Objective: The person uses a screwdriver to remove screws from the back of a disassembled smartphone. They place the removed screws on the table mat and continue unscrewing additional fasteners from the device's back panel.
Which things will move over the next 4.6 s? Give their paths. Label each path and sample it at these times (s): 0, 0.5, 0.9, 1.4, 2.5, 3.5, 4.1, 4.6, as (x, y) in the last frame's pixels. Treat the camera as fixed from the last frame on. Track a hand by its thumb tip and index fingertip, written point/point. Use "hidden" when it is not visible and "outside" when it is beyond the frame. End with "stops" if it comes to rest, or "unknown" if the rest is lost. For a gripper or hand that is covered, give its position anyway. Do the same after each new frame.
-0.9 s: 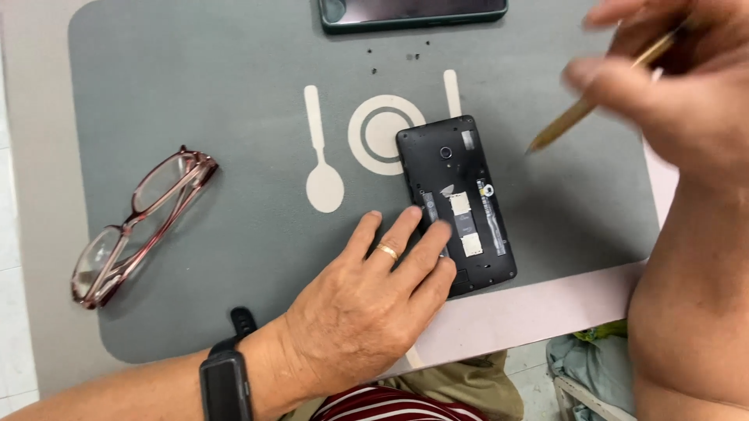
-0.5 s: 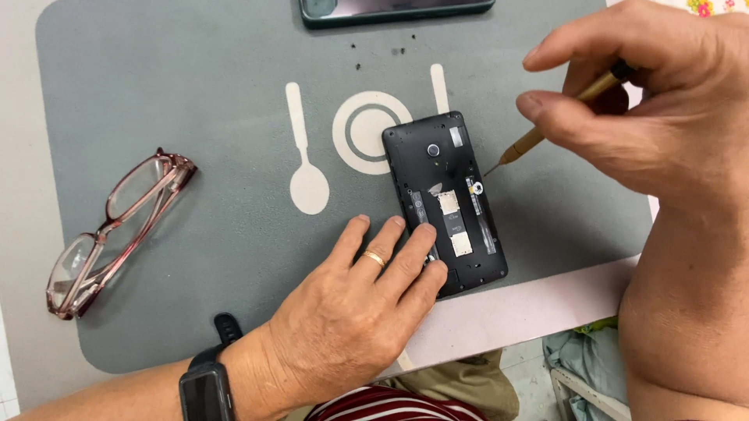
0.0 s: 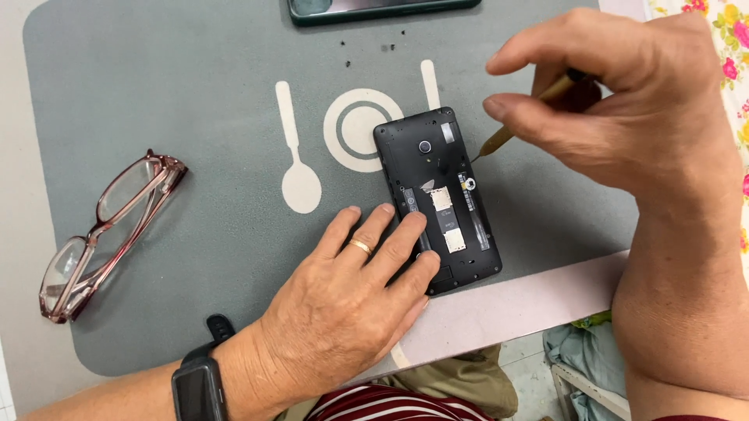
gold precision screwdriver: (530, 111) (526, 112) (520, 123) (522, 129) (519, 127) (510, 132) (500, 121) (510, 108)
left hand: (425, 292)/(426, 261) (426, 293)/(425, 262) (425, 293)/(425, 261) (422, 297)/(439, 258) (422, 308)/(442, 256) (442, 302)/(457, 246) (446, 293)/(456, 243) (445, 301)/(458, 248)
right hand: (490, 88)/(505, 71) (480, 93)/(499, 78) (478, 109)/(492, 95) (495, 93)/(505, 115) (492, 115)/(497, 109) (491, 99)/(481, 104) (484, 112)/(461, 110) (480, 105)/(465, 79)

